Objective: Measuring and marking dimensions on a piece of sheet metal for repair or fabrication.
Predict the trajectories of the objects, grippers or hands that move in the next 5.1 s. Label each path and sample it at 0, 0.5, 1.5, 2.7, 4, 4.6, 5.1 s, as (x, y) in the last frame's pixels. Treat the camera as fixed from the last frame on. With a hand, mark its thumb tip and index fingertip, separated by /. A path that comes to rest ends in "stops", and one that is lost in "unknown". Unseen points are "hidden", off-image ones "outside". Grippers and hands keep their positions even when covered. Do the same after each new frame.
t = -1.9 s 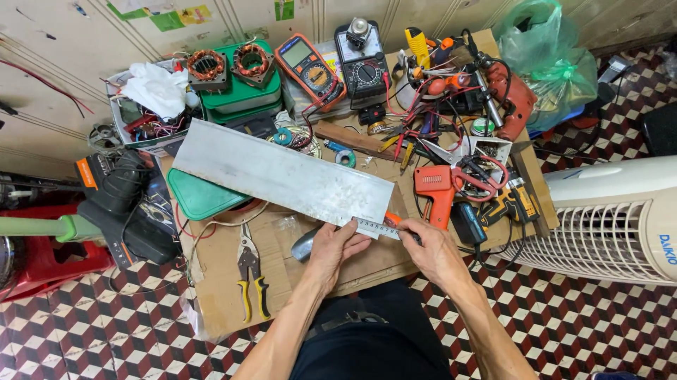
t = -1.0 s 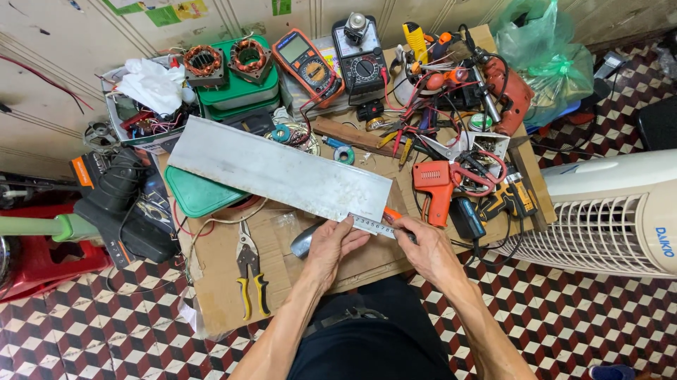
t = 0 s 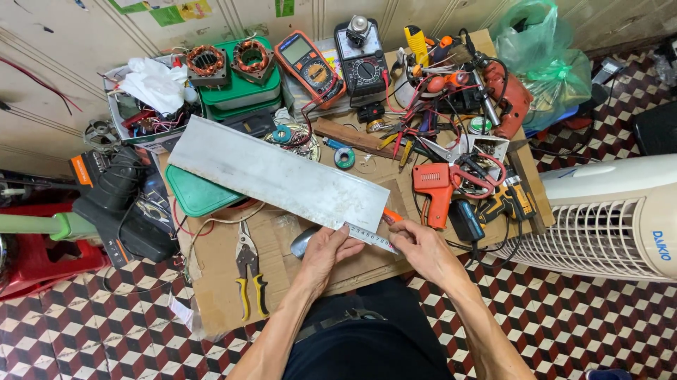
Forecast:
long rectangular metal sheet: (278, 175) (278, 179) (276, 183) (271, 185) (275, 184) (280, 230) (292, 235)
white measuring tape strip: (391, 247) (385, 254) (375, 262) (348, 252) (356, 248) (368, 212) (377, 218)
left hand: (345, 225)/(357, 225) (341, 232)/(353, 231) (338, 238)/(347, 241) (340, 249)/(345, 244) (304, 218)/(308, 212) (310, 232)/(312, 226) (335, 237)/(337, 238)
right hand: (394, 237)/(393, 229) (388, 240)/(388, 243) (359, 250)/(364, 249) (349, 249)/(352, 249) (351, 247)/(355, 247) (367, 208)/(363, 210) (378, 216)/(374, 219)

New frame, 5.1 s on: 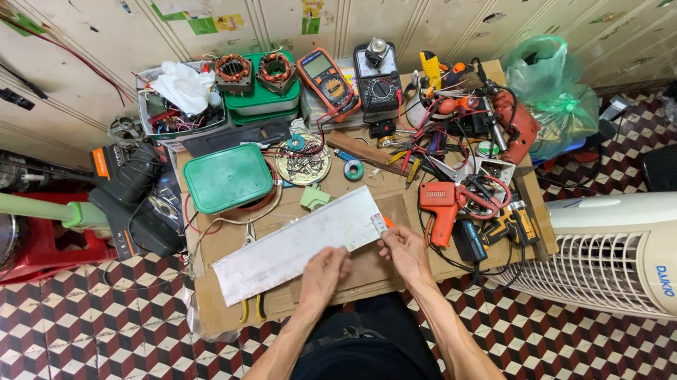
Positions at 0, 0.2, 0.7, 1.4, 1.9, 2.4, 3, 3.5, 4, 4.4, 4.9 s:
long rectangular metal sheet: (300, 244) (299, 249) (259, 254) (255, 250) (282, 225) (293, 228) stops
white measuring tape strip: (384, 235) (385, 244) (369, 245) (365, 245) (370, 273) (402, 256) (420, 215) (408, 221) stops
dark grey metal block with shaft: (315, 245) (315, 245) (315, 245) (315, 245) (333, 253) (374, 210) (344, 229) (348, 243) stops
left hand: (342, 250)/(343, 251) (354, 254)/(334, 200) (275, 201)/(276, 212) (270, 193)/(266, 200) (326, 169)/(320, 169) (372, 215)/(368, 197) (341, 209)/(357, 204) (342, 210)/(369, 221) stops
right hand: (384, 233)/(380, 236) (385, 242)/(381, 242) (367, 242)/(358, 243) (338, 248)/(337, 236) (347, 275)/(355, 257) (379, 230)/(381, 243) (402, 209)/(396, 196) (390, 217)/(386, 207) (387, 219)/(384, 207) (382, 226)/(382, 206) (381, 227)/(385, 208)

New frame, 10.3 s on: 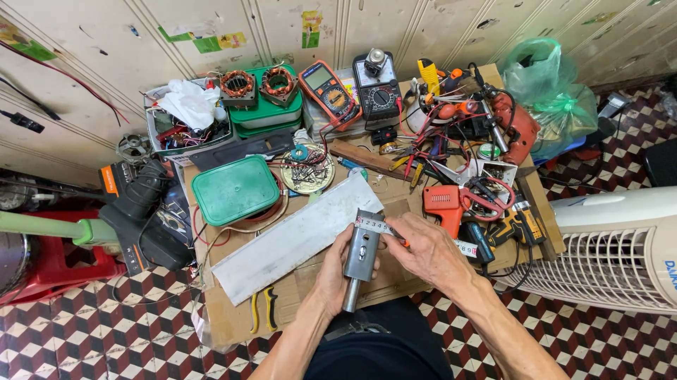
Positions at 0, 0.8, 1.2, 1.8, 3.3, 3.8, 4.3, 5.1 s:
long rectangular metal sheet: (298, 239) (298, 239) (298, 239) (298, 239) (296, 216) (253, 184) (285, 217) (311, 208)
white measuring tape strip: (416, 236) (417, 237) (418, 237) (436, 243) (435, 231) (383, 267) (355, 271) (346, 270)
left hand: (347, 225)/(376, 234) (348, 224)/(378, 237) (349, 224)/(378, 237) (375, 235)/(378, 236) (357, 240)/(359, 242) (288, 234)/(290, 228) (284, 275)/(287, 275) (334, 262)/(327, 249)
right hand: (387, 240)/(388, 225) (387, 241)/(387, 226) (387, 242)/(386, 225) (407, 241)/(407, 227) (434, 216)/(427, 215) (392, 249)/(386, 247) (366, 253)/(362, 255) (360, 261)/(357, 271)

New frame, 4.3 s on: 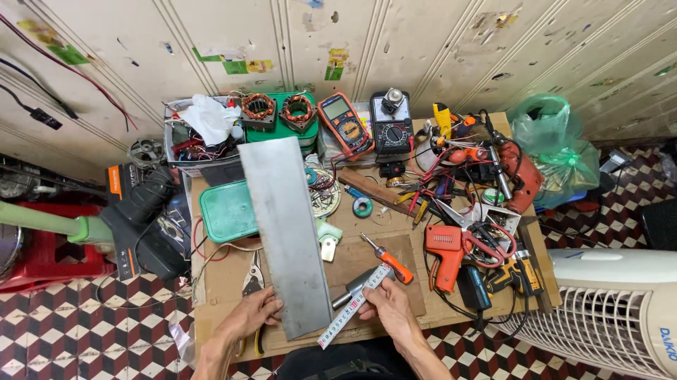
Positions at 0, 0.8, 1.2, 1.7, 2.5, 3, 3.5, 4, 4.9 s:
long rectangular metal sheet: (287, 239) (313, 232) (313, 232) (313, 232) (313, 232) (313, 232) (313, 232) (328, 256) (356, 309)
white measuring tape strip: (353, 305) (344, 303) (298, 308) (292, 335) (332, 348) (282, 355) (289, 332) (261, 359) (253, 292)
dark grey metal block with shaft: (360, 285) (360, 285) (388, 275) (388, 262) (387, 226) stops
left hand: (279, 299)/(282, 299) (334, 294)/(327, 280) (304, 312)/(294, 301) (298, 335)/(283, 328) (340, 347)/(332, 336) (301, 348)/(296, 338) (306, 330)/(299, 321) (284, 355)/(281, 354) (270, 296)/(264, 287)
right hand: (367, 288)/(362, 289) (360, 295)/(356, 305) (377, 299)/(366, 275) (407, 266)/(396, 248) (432, 264)/(428, 254) (394, 341)/(392, 328) (346, 286)/(350, 276) (342, 281)/(341, 290) (344, 331)/(337, 337)

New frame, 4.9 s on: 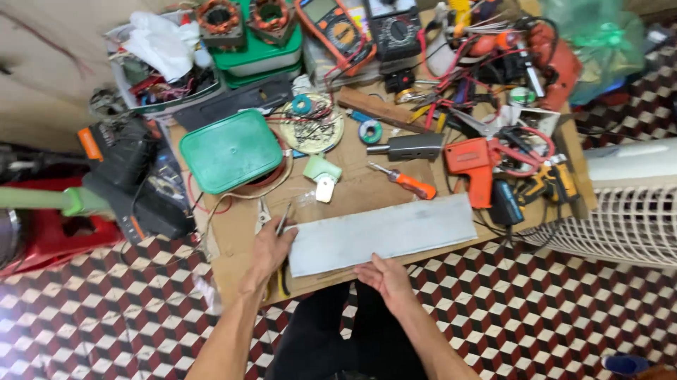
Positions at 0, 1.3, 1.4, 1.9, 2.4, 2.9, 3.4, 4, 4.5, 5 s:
white measuring tape strip: (278, 229) (225, 264) (235, 260) (251, 241) (291, 237) (355, 218) (359, 219) (281, 255) (271, 251) (269, 247)
small steel blade: hidden hidden hidden hidden hidden hidden hidden (390, 83) (379, 245) (354, 242)
left hand: (296, 231)/(288, 223) (253, 251)/(251, 243) (262, 250)/(260, 241) (277, 237)/(277, 228) (314, 230)/(311, 219) (380, 215)/(376, 205) (371, 216)/(367, 206) (305, 243)/(301, 234) (293, 249)/(289, 237) (288, 248)/(289, 238)
right hand: (375, 255)/(369, 261) (379, 284)/(380, 291) (378, 283)/(380, 291) (393, 275)/(392, 282) (437, 181)/(428, 187) (425, 108)/(420, 100) (387, 97)/(383, 96) (386, 93)/(392, 88) (380, 250)/(386, 252) (356, 247)/(365, 250)

